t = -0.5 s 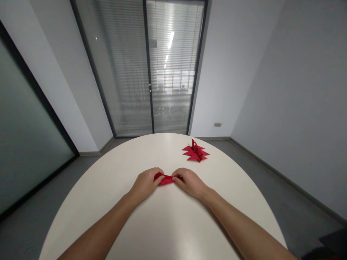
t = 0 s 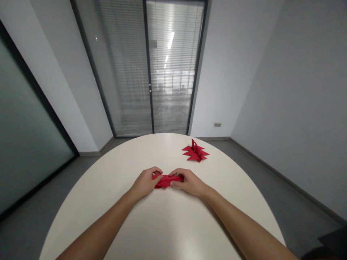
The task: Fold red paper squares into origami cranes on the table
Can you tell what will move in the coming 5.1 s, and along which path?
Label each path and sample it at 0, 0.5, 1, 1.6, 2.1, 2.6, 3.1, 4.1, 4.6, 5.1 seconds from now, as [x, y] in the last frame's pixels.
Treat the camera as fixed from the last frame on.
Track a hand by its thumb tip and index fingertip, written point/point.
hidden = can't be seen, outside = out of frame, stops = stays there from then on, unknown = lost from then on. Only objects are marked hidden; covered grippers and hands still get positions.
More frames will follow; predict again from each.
left hand: [161, 176]/[163, 175] [165, 183]/[165, 184] [164, 185]/[165, 188] [166, 188]/[173, 186] [166, 189]/[173, 177] [161, 185]/[167, 188] [167, 187]/[170, 183] [165, 181]/[168, 183] [167, 180]/[168, 184] [166, 180]/[168, 179]
right hand: [171, 183]/[169, 178] [173, 181]/[172, 182] [180, 181]/[172, 185] [184, 182]/[179, 186] [169, 192]/[171, 174] [172, 184]/[169, 173] [174, 181]/[170, 175] [175, 181]/[170, 166] [173, 180]/[169, 172] [174, 181]/[171, 180]

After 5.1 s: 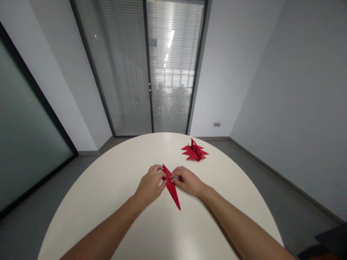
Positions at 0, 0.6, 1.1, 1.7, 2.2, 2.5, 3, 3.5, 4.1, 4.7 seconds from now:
red origami paper crane: [170, 184] [170, 185] [170, 178] [169, 176] [172, 182] [172, 181] [171, 181] [170, 175] [170, 178] [170, 171]
left hand: [165, 180]/[167, 179] [167, 182]/[167, 183] [165, 178]/[167, 179] [165, 173]/[168, 172] [166, 172]/[169, 172] [166, 174]/[168, 175] [168, 175]/[166, 175] [165, 172]/[165, 173] [168, 182]/[170, 181] [169, 177]/[168, 178]
right hand: [173, 181]/[170, 180] [173, 180]/[171, 181] [174, 177]/[169, 176] [171, 173]/[169, 174] [174, 171]/[169, 171] [172, 172]/[169, 172] [171, 178]/[171, 166] [172, 177]/[171, 171] [174, 173]/[173, 166] [171, 174]/[174, 165]

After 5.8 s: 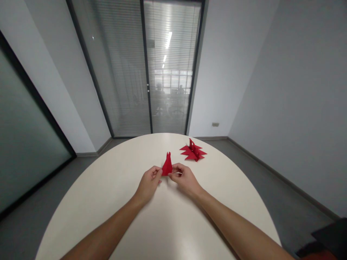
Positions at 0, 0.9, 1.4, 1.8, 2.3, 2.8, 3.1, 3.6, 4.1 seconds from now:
red origami paper crane: [167, 167] [167, 171] [167, 173] [167, 173] [168, 175] [167, 174] [167, 173] [168, 174] [168, 176]

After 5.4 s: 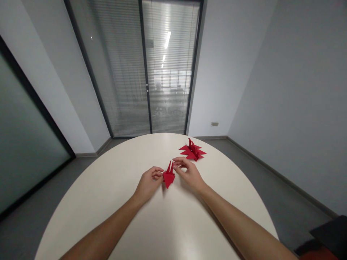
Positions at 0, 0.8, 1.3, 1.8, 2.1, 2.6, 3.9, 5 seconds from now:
left hand: [167, 176]/[164, 172] [165, 176]/[165, 173] [163, 174]/[163, 171] [160, 173]/[161, 170] [160, 174]/[161, 172] [162, 175]/[163, 173] [167, 179]/[165, 177] [165, 176]/[164, 174]
right hand: [174, 166]/[173, 161] [175, 163]/[177, 165] [175, 164]/[177, 165] [173, 168]/[173, 168] [174, 166]/[173, 166] [174, 168]/[173, 168] stops

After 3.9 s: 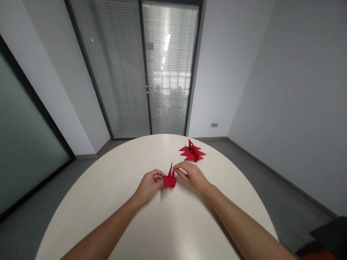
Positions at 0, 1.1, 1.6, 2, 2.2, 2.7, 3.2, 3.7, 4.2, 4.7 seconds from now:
right hand: [177, 170]/[173, 170] [173, 169]/[172, 171] [173, 171]/[172, 167] [173, 171]/[172, 169] [172, 171]/[173, 170] [172, 172]/[171, 171] [177, 166]/[176, 160] [175, 167]/[174, 163] [174, 172]/[170, 171] [173, 172]/[173, 168]

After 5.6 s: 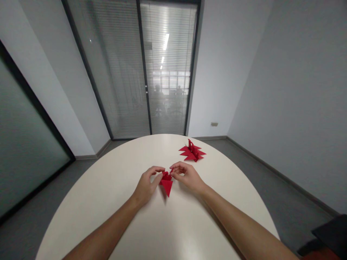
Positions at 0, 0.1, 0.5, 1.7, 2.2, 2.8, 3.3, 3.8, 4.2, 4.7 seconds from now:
left hand: [162, 174]/[165, 172] [167, 179]/[167, 177] [168, 180]/[169, 181] [168, 176]/[169, 179] stops
right hand: [170, 175]/[170, 169] [168, 177]/[168, 174] [170, 175]/[167, 172] [173, 176]/[170, 177] [170, 176]/[169, 176] [169, 176]/[167, 175] [167, 178]/[167, 175] [168, 180]/[167, 174] [169, 177]/[167, 177] [170, 178]/[168, 178]

